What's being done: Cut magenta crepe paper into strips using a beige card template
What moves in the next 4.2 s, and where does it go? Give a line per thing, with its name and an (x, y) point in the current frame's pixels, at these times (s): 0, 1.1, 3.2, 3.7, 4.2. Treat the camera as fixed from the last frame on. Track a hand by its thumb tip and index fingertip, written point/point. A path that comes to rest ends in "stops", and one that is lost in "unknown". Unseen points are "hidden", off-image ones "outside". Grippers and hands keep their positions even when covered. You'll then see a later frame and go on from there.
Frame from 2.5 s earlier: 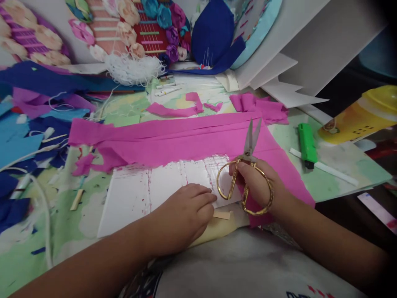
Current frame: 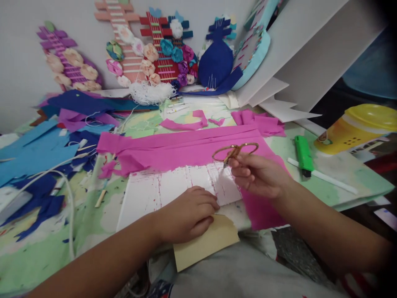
gold-handled scissors: (232, 156) (240, 147) (237, 160) (238, 162) (238, 165)
right hand: (234, 160)/(235, 158) (234, 148)/(226, 142) (220, 157)/(222, 158) (221, 162)/(224, 164) (222, 161)/(228, 168)

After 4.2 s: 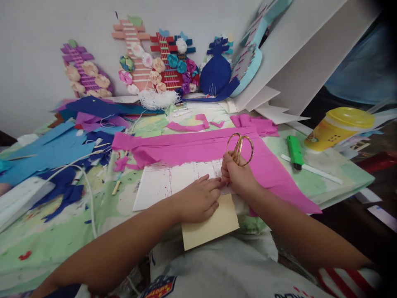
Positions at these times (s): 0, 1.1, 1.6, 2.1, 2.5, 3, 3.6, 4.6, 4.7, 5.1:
gold-handled scissors: (237, 155) (229, 181) (259, 144) (266, 146) (269, 147) (274, 149) stops
beige card template: (210, 222) (209, 222) (210, 220) (205, 191) (197, 182) (228, 158) (233, 163) (232, 160) (236, 162) (236, 161)
left hand: (218, 205)/(217, 201) (218, 204)/(218, 206) (216, 199)/(224, 193) (206, 172)/(205, 176) (197, 164)/(196, 166) (228, 141)/(225, 145) (220, 188)/(213, 168) (221, 190)/(217, 171) (224, 188)/(220, 169) (223, 178)/(222, 159)
right hand: (224, 153)/(229, 159) (230, 186)/(230, 181) (241, 160)/(242, 161) unknown

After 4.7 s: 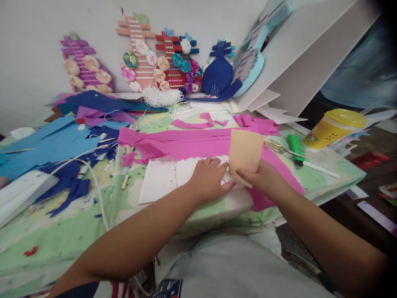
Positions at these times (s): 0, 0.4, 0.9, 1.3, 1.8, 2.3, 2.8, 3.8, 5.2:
beige card template: (245, 156) (245, 156) (237, 160) (239, 160) (276, 142) (253, 167) (248, 173) (243, 167) (243, 167)
left hand: (234, 181)/(228, 164) (233, 172)/(231, 155) (238, 191)/(229, 168) (239, 192)/(228, 166) (235, 192)/(227, 165) (229, 189)/(225, 165) (231, 190)/(225, 166) (227, 134)/(219, 127) (239, 177)/(230, 178)
right hand: (239, 169)/(235, 161) (239, 171)/(235, 171) (245, 175)/(240, 178) (247, 179)/(241, 179) (275, 157)/(268, 154) (260, 170)/(256, 149) (239, 174)/(231, 155) (239, 168)/(236, 150) (238, 171)/(235, 152)

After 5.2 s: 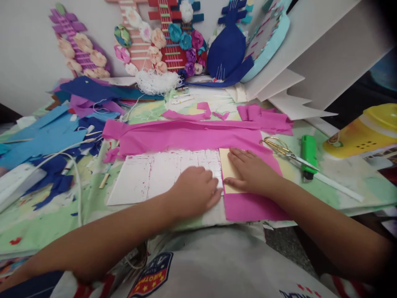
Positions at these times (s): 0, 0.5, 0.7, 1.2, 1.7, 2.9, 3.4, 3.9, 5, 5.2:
green utility knife: (309, 156) (309, 156) (309, 156) (309, 156) (309, 156) (309, 156) (314, 149) outside (253, 123) (252, 121)
left hand: (221, 190)/(213, 188) (230, 225)/(228, 205) (230, 226)/(228, 206) (229, 224)/(228, 206) (230, 221)/(229, 207) (240, 183)/(242, 170) stops

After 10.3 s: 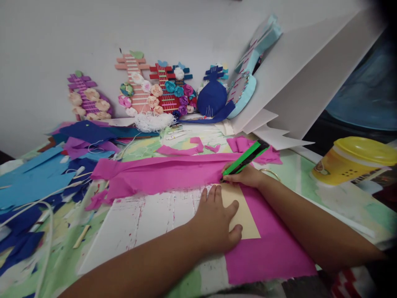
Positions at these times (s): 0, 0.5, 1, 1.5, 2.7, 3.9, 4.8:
beige card template: (239, 211) (239, 211) (239, 211) (239, 211) (239, 211) (251, 253) (251, 230)
green utility knife: (245, 159) (249, 159) (250, 160) (253, 157) (252, 156) (254, 155) (258, 155)
left hand: (242, 227)/(237, 201) (242, 228)/(237, 202) (241, 228)/(237, 202) (242, 227)/(237, 201) (244, 230)/(237, 201) (237, 224)/(236, 204) (259, 266)/(233, 212)
right hand: (223, 178)/(223, 177) (226, 178)/(225, 177) (228, 179)/(226, 177) (229, 176)/(228, 175) (228, 170)/(228, 171) (233, 168)/(230, 165) (238, 159)/(233, 159)

